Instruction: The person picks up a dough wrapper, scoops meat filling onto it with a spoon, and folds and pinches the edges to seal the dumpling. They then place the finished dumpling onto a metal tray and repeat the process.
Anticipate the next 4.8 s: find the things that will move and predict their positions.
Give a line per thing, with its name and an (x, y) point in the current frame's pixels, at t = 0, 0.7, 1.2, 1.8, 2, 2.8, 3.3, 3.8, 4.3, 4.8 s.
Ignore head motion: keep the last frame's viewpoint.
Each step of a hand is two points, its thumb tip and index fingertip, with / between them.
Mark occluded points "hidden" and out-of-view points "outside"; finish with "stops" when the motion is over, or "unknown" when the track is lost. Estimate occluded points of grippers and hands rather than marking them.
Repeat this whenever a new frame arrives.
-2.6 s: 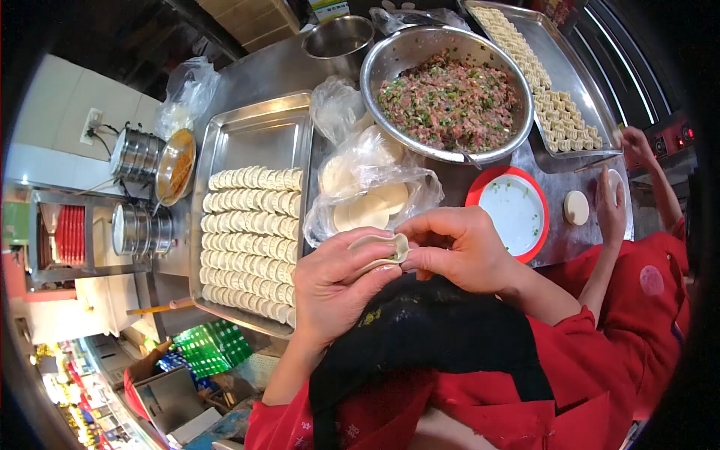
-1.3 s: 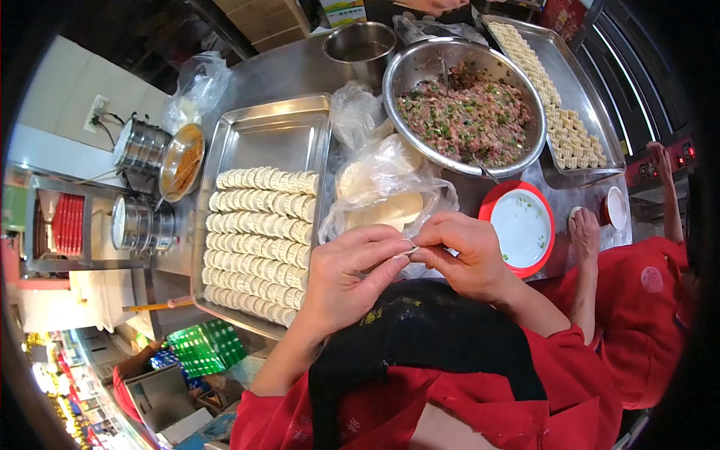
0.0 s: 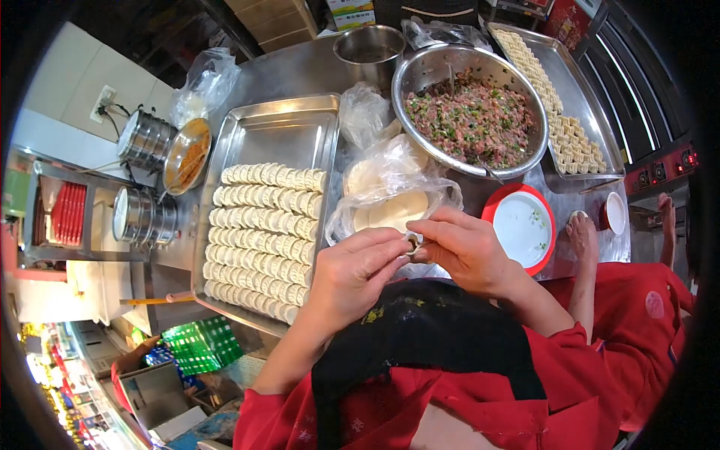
pleated dumpling: (412, 242) (405, 250) (407, 252) (394, 252) (391, 250) (391, 271) (358, 232) (364, 226) (304, 145) (327, 152)
left hand: (402, 257)/(404, 243) (394, 257)/(396, 245) (389, 256)/(389, 242) (378, 251)/(385, 230) (375, 249)/(376, 226) (382, 276)/(382, 218) (372, 245)/(365, 209) (376, 242)/(372, 205) (308, 142)/(301, 134) (326, 156)/(326, 147)
right hand: (416, 253)/(417, 233) (416, 259)/(414, 242) (413, 255)/(413, 242) (401, 245)/(401, 236) (396, 245)/(399, 236) (384, 261)/(381, 248) (379, 237)/(379, 227) (377, 233)/(370, 225) (392, 206)/(393, 193) (401, 195)/(402, 187)

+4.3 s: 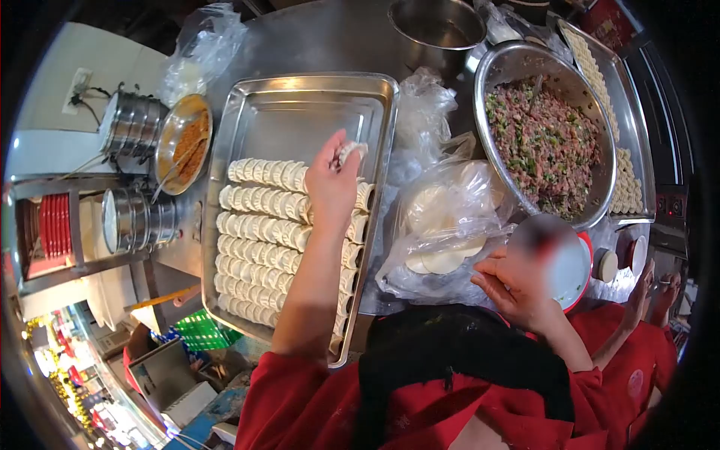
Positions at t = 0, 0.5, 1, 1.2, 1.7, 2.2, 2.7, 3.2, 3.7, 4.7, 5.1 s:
pleated dumpling: (350, 155) (372, 155) (367, 165) stops
dough wrapper made into a dumpling: hidden hidden hidden hidden (459, 299) (508, 266) (516, 247) (518, 241) (514, 239) (512, 266) (509, 291)
metal spoon: (565, 230) (565, 230) (565, 230) (565, 230) (565, 230) (569, 210) (569, 190) (564, 194) (551, 200) (547, 286) (526, 310)
left hand: (356, 152)/(345, 136) (372, 161)/(370, 147) (367, 169)/(361, 153) (379, 226)/(373, 204) (446, 262)/(478, 269) (509, 248)/(510, 244) (513, 233)/(518, 234) (515, 226)/(524, 229) (509, 223)/(517, 221) (494, 236)/(524, 241) (490, 262)/(523, 267)
right hand: (476, 281)/(480, 268) (484, 262)/(487, 253) (447, 282)/(449, 275) (439, 274)/(441, 267) (470, 329)/(480, 320) (579, 234)/(579, 230) (582, 219)/(585, 214) (581, 223)/(586, 222) (567, 210)/(564, 215) (551, 318)/(563, 308) (536, 336)/(543, 333)

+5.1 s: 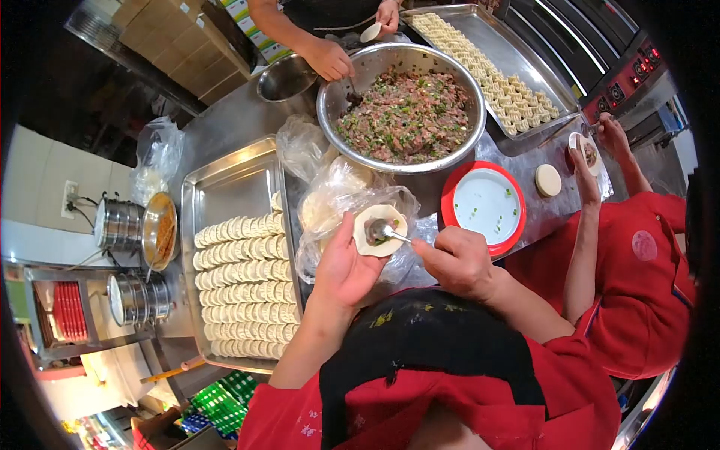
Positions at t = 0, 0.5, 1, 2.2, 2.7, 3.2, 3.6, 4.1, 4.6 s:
dough wrapper made into a dumpling: (380, 229) (394, 228) (417, 234) (378, 257) (375, 249) (383, 229) (385, 232) (361, 229) (347, 194)
metal spoon: (395, 234) (420, 220) (489, 224) (406, 210) (386, 219) (477, 184) (476, 182) (434, 156) (425, 151)
left hand: (344, 213)/(378, 205) (364, 215)/(392, 206) (390, 217)/(416, 214) (332, 222)/(380, 219) (332, 206)/(385, 214) (348, 193)/(393, 205) (349, 194)/(395, 205) (321, 203)/(364, 206) (301, 189)/(341, 172)
right hand: (429, 255)/(417, 243) (450, 256)/(447, 235) (502, 240)/(504, 235) (434, 222)/(426, 214) (416, 213)/(408, 207) (487, 186)/(484, 184) (494, 190)/(489, 184) (445, 158)/(444, 152) (420, 161)/(426, 147)

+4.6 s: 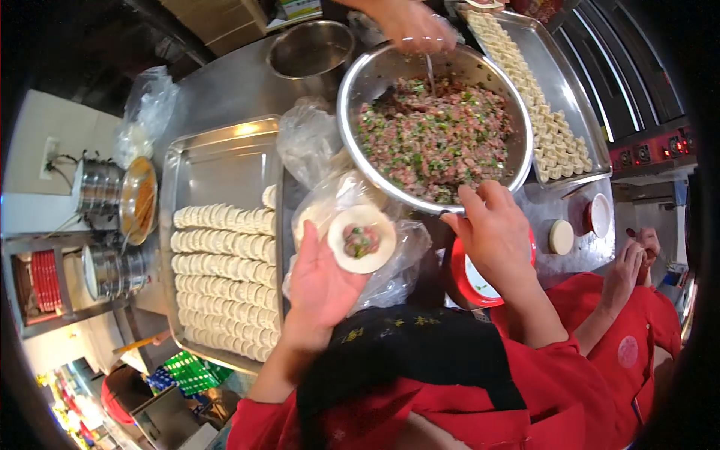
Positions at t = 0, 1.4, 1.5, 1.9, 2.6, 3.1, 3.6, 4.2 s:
dough wrapper made into a dumpling: (361, 238) (370, 369) (379, 363) (390, 355) (386, 357) (395, 354) (390, 347) (379, 344)
metal spoon: (459, 193) (467, 210) stops
left hand: (304, 221)/(358, 207) (371, 352)/(379, 327) (375, 361)/(382, 334) (377, 358)/(388, 335) (396, 373)/(403, 354) (393, 369)/(405, 357) (387, 357)/(391, 346) (382, 351)/(386, 338)
right hand: (455, 216)/(467, 202) (392, 381)/(397, 377) (402, 362)/(406, 360) (419, 341)/(419, 337) (408, 362)/(418, 344) (403, 354)/(404, 336) (399, 349)/(401, 333) (402, 348)/(404, 340)

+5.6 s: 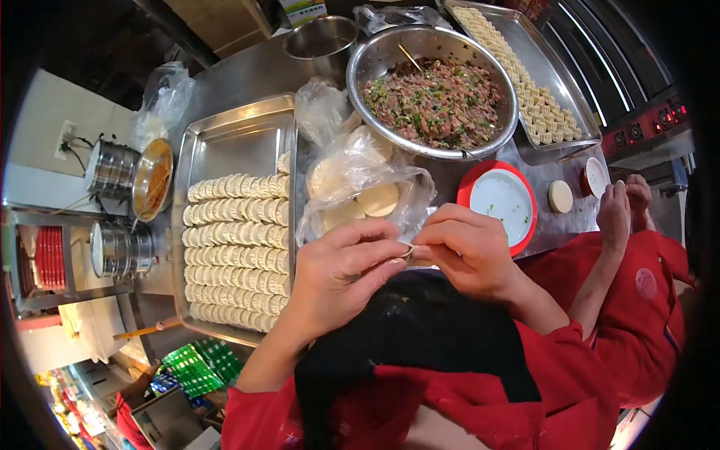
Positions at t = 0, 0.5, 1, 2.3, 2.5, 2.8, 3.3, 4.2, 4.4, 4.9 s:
dough wrapper made into a dumpling: (407, 252) (409, 257) (408, 257) (403, 265) (396, 267) (389, 271) (392, 267) (356, 234) (356, 240) (355, 221)
left hand: (398, 263)/(400, 244) (399, 269)/(404, 251) (400, 265)/(403, 249) (386, 262)/(395, 243) (377, 259)/(391, 240) (375, 258)/(389, 223) (385, 270)/(381, 203) (377, 246)/(371, 191) (380, 249)/(378, 207) (374, 229)/(367, 197)
right hand: (414, 259)/(413, 237) (414, 262)/(413, 242) (415, 258)/(415, 244) (403, 261)/(402, 240) (397, 262)/(395, 243) (392, 258)/(395, 245) (395, 256)/(398, 233) (376, 249)/(378, 235) (376, 245)/(375, 233) (367, 225)/(367, 212)

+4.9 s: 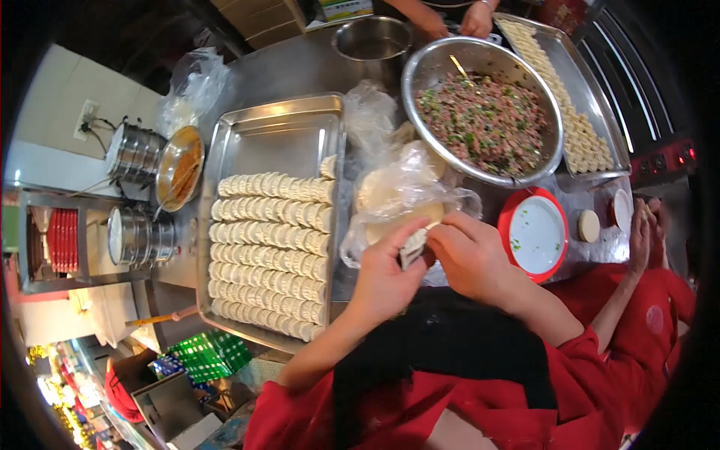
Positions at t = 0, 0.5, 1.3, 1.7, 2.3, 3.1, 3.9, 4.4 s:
dough wrapper made into a dumpling: (414, 245) (305, 163) (321, 164) stops
round dough wrapper: hidden hidden hidden hidden (386, 235) (410, 258) (419, 259) (473, 249)
left hand: (431, 254)/(427, 221) (313, 163)/(311, 152) (316, 168)/(317, 156) (301, 188)/(292, 170) (371, 254)/(373, 245) (406, 275)/(405, 247) (416, 277)/(412, 245) (405, 225)/(408, 209)
right hand: (428, 253)/(431, 240) (436, 226)/(438, 212) (418, 249)/(416, 241) (400, 252)/(397, 246) (397, 233)/(399, 236) (415, 283)/(417, 264) (427, 279)/(429, 267) (489, 232)/(484, 231)

